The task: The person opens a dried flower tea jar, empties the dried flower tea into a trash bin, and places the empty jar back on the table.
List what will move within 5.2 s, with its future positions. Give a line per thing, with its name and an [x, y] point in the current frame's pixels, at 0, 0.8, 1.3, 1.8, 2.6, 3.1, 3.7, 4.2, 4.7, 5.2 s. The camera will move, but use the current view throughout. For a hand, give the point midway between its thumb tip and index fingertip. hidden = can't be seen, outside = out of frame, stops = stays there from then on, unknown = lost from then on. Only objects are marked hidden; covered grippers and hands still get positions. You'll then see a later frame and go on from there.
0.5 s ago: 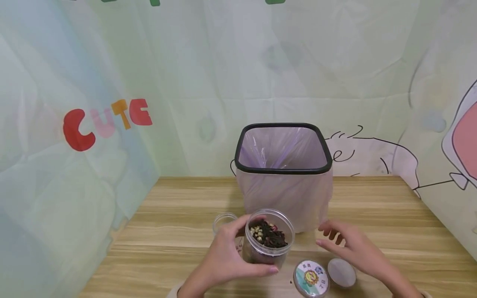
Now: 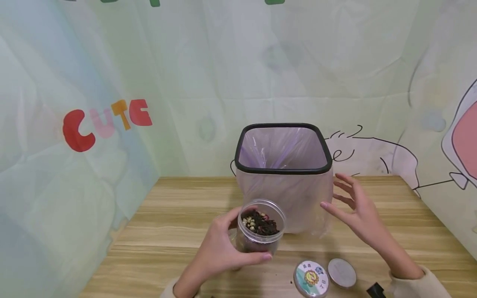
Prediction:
wide clear plastic tea jar: [259, 229] [244, 217] [234, 209] [224, 196] [218, 177] [218, 167] [219, 161] [223, 156] [223, 149] [227, 141]
left hand: [255, 229] [240, 215] [230, 206] [221, 195] [214, 177] [214, 168] [215, 161] [219, 157] [218, 150] [221, 142]
right hand: [319, 188] [308, 162] stops

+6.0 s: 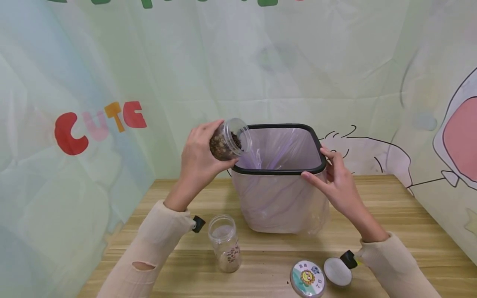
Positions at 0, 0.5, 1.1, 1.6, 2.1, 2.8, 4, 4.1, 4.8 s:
wide clear plastic tea jar: [229, 140] [235, 139] [240, 138] [241, 138] stops
left hand: [222, 141] [227, 139] [231, 137] [234, 137] [233, 137] [232, 136] [233, 133] stops

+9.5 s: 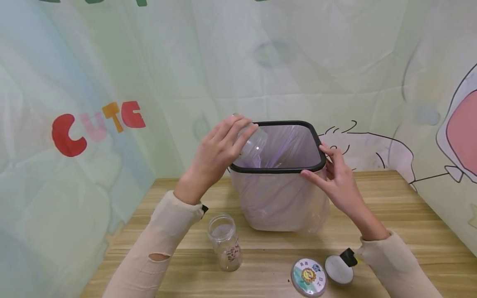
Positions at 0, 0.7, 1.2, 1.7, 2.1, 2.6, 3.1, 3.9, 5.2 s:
wide clear plastic tea jar: [246, 139] [240, 139] [237, 139] [234, 144] [235, 154] [235, 173] [245, 208] [272, 255] [271, 260]
left hand: [236, 128] [227, 127] [227, 135] [225, 144] [224, 153] [228, 172] [240, 205] [265, 253] [266, 257]
right hand: [302, 161] [303, 159] [304, 160] [309, 165] [310, 170] [316, 177] [320, 187] [318, 206] [320, 215]

